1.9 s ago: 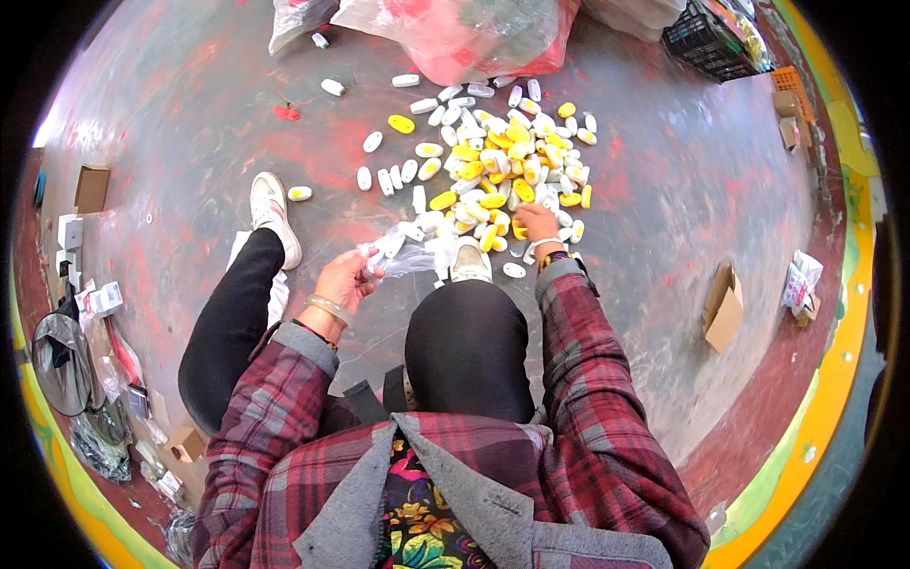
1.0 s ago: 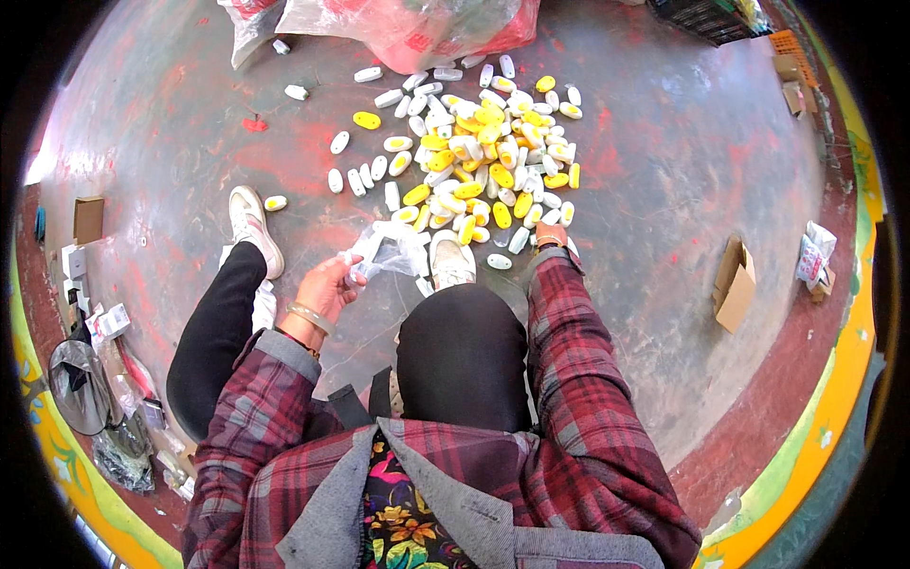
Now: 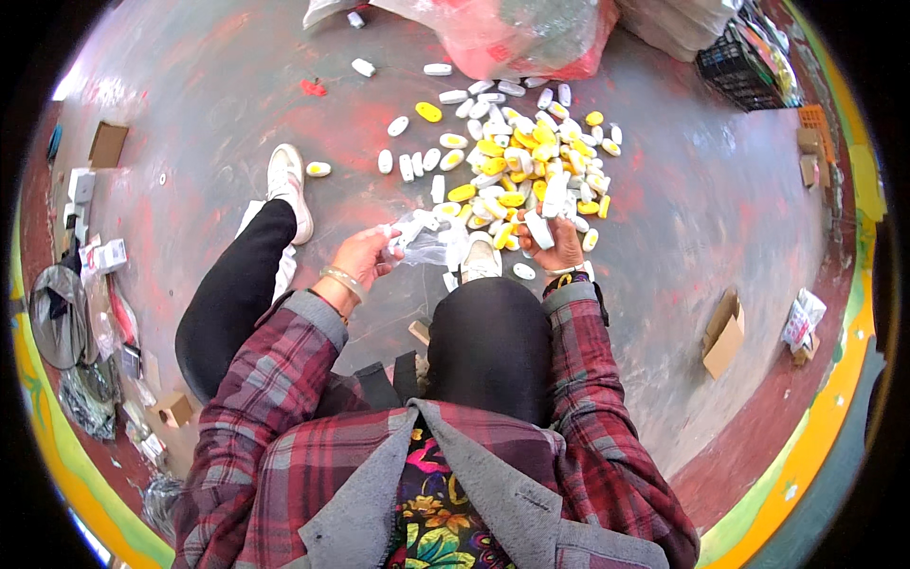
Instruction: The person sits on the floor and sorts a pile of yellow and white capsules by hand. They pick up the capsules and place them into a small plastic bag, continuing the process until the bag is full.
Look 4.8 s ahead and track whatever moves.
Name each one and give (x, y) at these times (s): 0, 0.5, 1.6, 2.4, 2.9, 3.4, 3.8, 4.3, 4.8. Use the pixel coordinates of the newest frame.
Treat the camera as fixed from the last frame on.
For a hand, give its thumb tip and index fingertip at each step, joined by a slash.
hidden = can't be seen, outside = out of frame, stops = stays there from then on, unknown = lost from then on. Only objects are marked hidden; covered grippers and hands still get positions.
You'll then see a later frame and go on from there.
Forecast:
small clear plastic bag: (427, 239) (412, 239) (417, 243) (419, 242) (410, 239) (407, 238) (381, 237) stops
white capsule: hidden hidden hidden hidden hidden hidden hidden (514, 201) (424, 249)
left hand: (386, 231)/(397, 231) (380, 229)/(392, 227) (372, 230)/(386, 231) (377, 233)/(390, 234) (380, 233)/(392, 231) (360, 232)/(370, 232) (349, 230)/(361, 229) (355, 232)/(368, 229) (361, 231)/(374, 229)
right hand: (561, 212)/(540, 208) (437, 245)/(449, 246) (544, 273)/(553, 266) (531, 249)/(527, 256) (425, 251)/(416, 245) (493, 207)/(486, 196) (489, 187)/(486, 183) (518, 213)/(517, 198) (441, 247)/(440, 253)

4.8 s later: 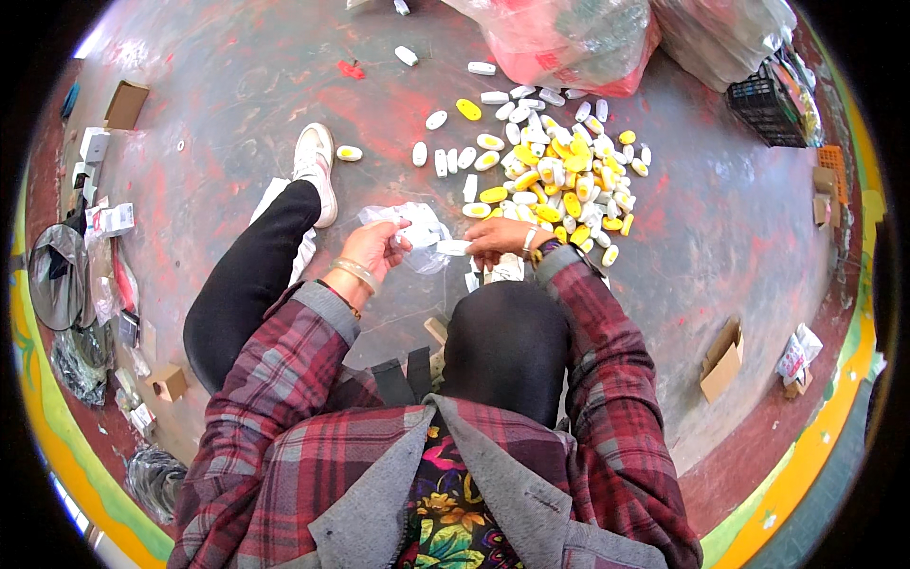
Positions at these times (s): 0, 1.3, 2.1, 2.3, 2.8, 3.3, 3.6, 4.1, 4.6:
small clear plastic bag: (417, 236) (418, 235) (416, 229) (426, 224) (420, 233) (442, 225) (448, 224) (451, 221) (456, 219)
white capsule: (604, 284) (604, 284) (604, 284) (604, 284) (604, 284) (604, 284) (604, 284) (602, 285) (576, 287)
left hand: (394, 223)/(407, 223) (389, 221)/(402, 221) (381, 215)/(393, 216) (380, 219)/(387, 219) (384, 228)/(390, 226) (391, 231)/(398, 228) (393, 225)/(401, 226) (401, 223)/(410, 226) (404, 225)/(413, 228)
right hand: (471, 248)/(468, 253) (508, 219)/(516, 214) (466, 226)/(472, 231) (479, 212)/(474, 220) (465, 234)/(446, 219) (495, 214)/(483, 201) (535, 240)/(530, 236) (590, 293)/(610, 290) (567, 287)/(578, 290)

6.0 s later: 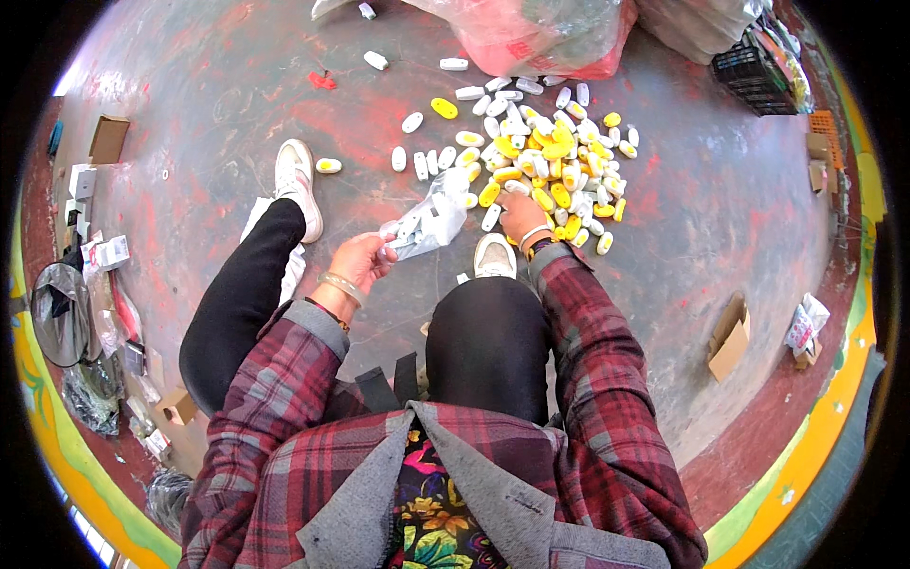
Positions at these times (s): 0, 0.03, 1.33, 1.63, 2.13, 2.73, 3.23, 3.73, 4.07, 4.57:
small clear plastic bag: (431, 219) (429, 219) (422, 230) (427, 227) (440, 227) (450, 222) (452, 223) (454, 224) (451, 223) (446, 223)
white capsule: hidden hidden hidden hidden hidden hidden (593, 225) (593, 225) (584, 221) (540, 208)
right hand: (501, 208)/(495, 201) (497, 213)/(490, 206) (446, 232)/(443, 218) (464, 222)/(457, 197) (500, 224)/(493, 217) (568, 209)/(577, 190) (532, 234)/(543, 215) (561, 225)/(567, 217) (581, 222)/(587, 220) (550, 218)/(545, 210)

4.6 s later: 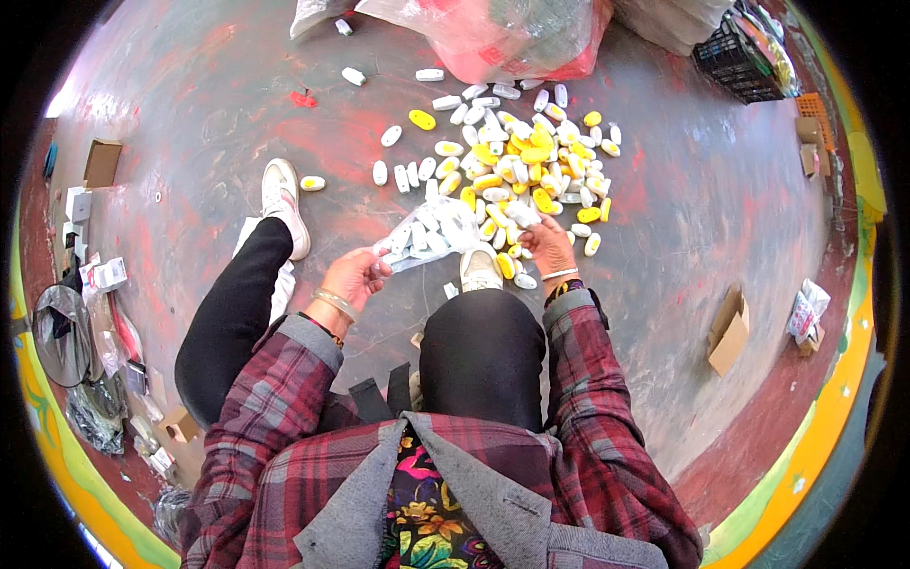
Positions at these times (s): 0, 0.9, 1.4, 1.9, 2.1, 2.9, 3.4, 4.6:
small clear plastic bag: (428, 233) (423, 238) (404, 247) stops
right hand: (534, 223)/(529, 215) (487, 172)/(487, 169) (406, 197)/(389, 192) (437, 189)/(433, 186) (440, 186)/(437, 182) (447, 197)/(448, 188) (453, 179)/(453, 184) (417, 252)/(420, 232)

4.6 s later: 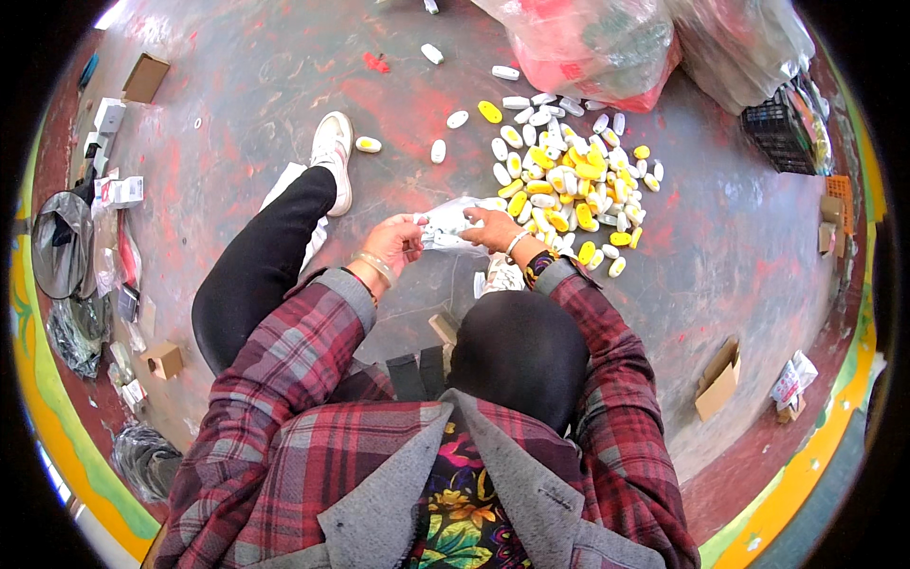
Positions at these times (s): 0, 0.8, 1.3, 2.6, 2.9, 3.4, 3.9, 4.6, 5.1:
small clear plastic bag: (452, 225) (460, 227) (453, 202) (466, 202) stops
left hand: (419, 231)/(424, 221) (410, 224)/(411, 223) (403, 216)/(406, 219) (418, 215)/(422, 213) stops
right hand: (462, 234)/(466, 216) (507, 253)/(509, 254) (491, 223)/(489, 220) (535, 216)/(530, 205) (542, 232)/(541, 229) (571, 264)/(570, 260) (562, 237)/(557, 222) (540, 230)/(536, 234) (544, 227)/(536, 222)

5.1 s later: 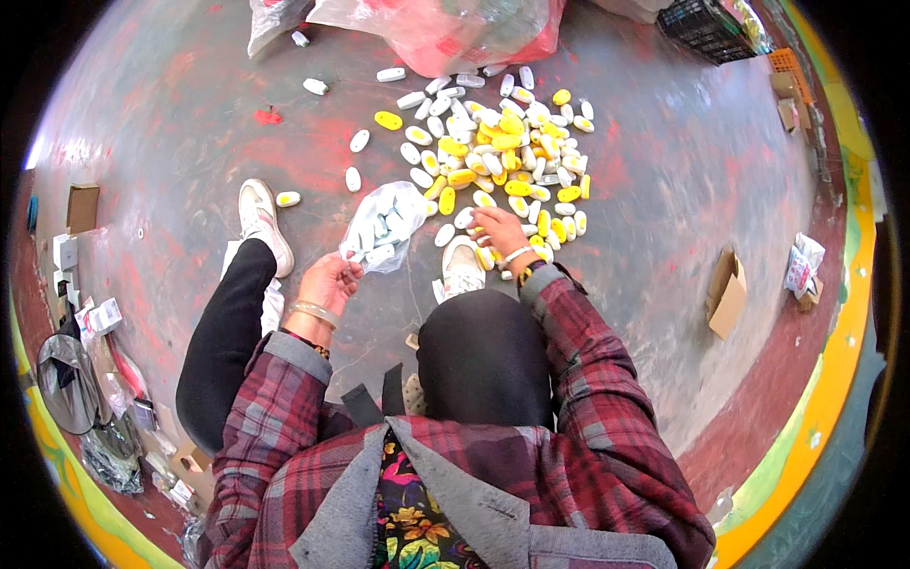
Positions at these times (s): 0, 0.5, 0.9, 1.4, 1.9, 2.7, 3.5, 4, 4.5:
right hand: (480, 216)/(472, 213) (489, 149)/(492, 116) (496, 181)/(485, 164) (507, 232)/(502, 225) (474, 177)/(467, 158) (518, 211)/(525, 215) (492, 190)/(515, 183) (489, 190)/(510, 187) (526, 182)/(505, 185)

